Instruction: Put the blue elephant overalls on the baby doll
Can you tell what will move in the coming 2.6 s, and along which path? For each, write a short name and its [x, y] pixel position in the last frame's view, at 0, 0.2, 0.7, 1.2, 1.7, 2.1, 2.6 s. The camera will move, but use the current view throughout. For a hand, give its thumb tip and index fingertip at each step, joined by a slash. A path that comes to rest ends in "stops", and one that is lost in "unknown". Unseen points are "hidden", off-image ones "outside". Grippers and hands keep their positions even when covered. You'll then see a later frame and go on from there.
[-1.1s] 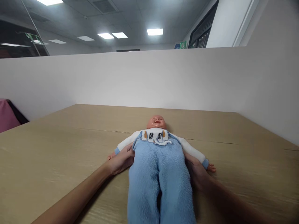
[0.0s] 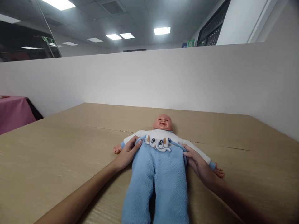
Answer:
left hand: [141, 141]/[142, 145] [141, 140]/[142, 145] [138, 138]/[137, 138] [136, 139]/[137, 137] [137, 140]/[138, 138] [136, 142]/[137, 141] [131, 138]/[133, 137]

